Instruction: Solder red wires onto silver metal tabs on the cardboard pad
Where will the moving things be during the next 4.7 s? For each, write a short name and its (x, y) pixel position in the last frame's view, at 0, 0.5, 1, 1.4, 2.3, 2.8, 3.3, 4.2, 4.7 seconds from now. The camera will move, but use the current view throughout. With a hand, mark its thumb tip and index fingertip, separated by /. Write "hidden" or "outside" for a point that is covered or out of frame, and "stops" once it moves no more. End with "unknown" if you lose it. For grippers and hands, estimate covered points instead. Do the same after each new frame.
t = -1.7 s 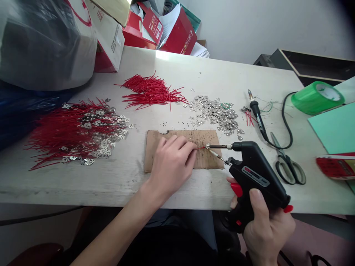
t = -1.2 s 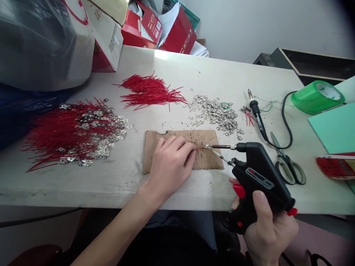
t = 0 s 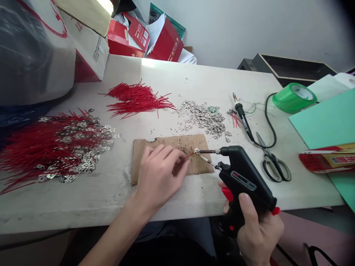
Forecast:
black and red soldering gun: (244, 182) (247, 182) (256, 187) (254, 188) (265, 189) (264, 190) (264, 190) (245, 188) (244, 187)
short red wire: (190, 154) (188, 157) (191, 161) (192, 162) (194, 174) (196, 177) (194, 172) (186, 162) (186, 162)
small silver metal tab: (197, 151) (197, 152) (200, 157) (202, 160) (213, 170) (216, 175) (213, 168) (195, 158) (195, 157)
left hand: (184, 158)/(183, 161) (177, 160)/(179, 165) (179, 162)/(181, 167) (178, 161)/(180, 168) (172, 172)/(178, 181) (175, 174)/(177, 183) (175, 169)/(180, 177) (173, 164)/(175, 170) (173, 164)/(175, 170)
right hand: (242, 192)/(228, 199) (245, 193)/(229, 189) (253, 196)/(235, 192) (249, 196)/(233, 193) (261, 199)/(240, 191) (259, 201)/(240, 195) (259, 200)/(242, 192) (243, 196)/(237, 215) (241, 195)/(234, 209)

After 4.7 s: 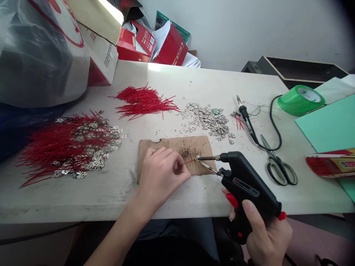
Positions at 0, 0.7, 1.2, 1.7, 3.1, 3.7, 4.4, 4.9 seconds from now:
right hand: (244, 196)/(237, 210) (244, 197)/(235, 209) (244, 195)/(237, 212) (242, 197)/(235, 206) (242, 197)/(233, 203) (243, 198)/(235, 208) stops

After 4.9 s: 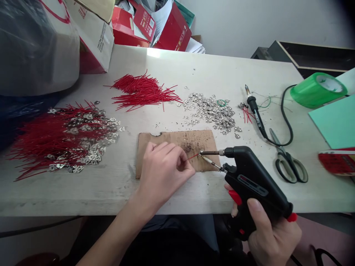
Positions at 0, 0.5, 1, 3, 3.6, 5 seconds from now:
black and red soldering gun: (253, 185) (257, 186) (256, 186) hidden (254, 84) (255, 82)
short red wire: hidden hidden hidden hidden (160, 106) (188, 146)
left hand: (180, 159)/(182, 166) (179, 159)/(181, 166) (179, 158)/(181, 165) (144, 100)/(145, 98) (155, 106)/(155, 110) (177, 147)/(180, 149)
right hand: (249, 195)/(240, 203) (252, 197)/(241, 190) (252, 197)/(241, 195) unknown

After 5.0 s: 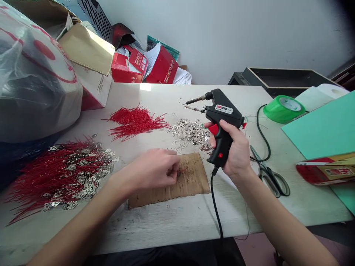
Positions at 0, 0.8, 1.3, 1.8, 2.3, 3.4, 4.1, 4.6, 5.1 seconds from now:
left hand: (168, 173)/(171, 175) (177, 172)/(178, 172) (176, 172)/(176, 173) (180, 153)/(180, 151) (182, 148)/(182, 148) (198, 179)/(196, 180) (198, 174)/(194, 180) (195, 169)/(194, 173) (190, 166)/(192, 169)
right hand: (221, 119)/(214, 120) (225, 118)/(216, 119) (223, 118)/(215, 119) (227, 116)/(217, 118) (227, 116)/(216, 117) (223, 121)/(216, 139) (221, 122)/(207, 132) (221, 120)/(211, 131) (223, 118)/(211, 123)

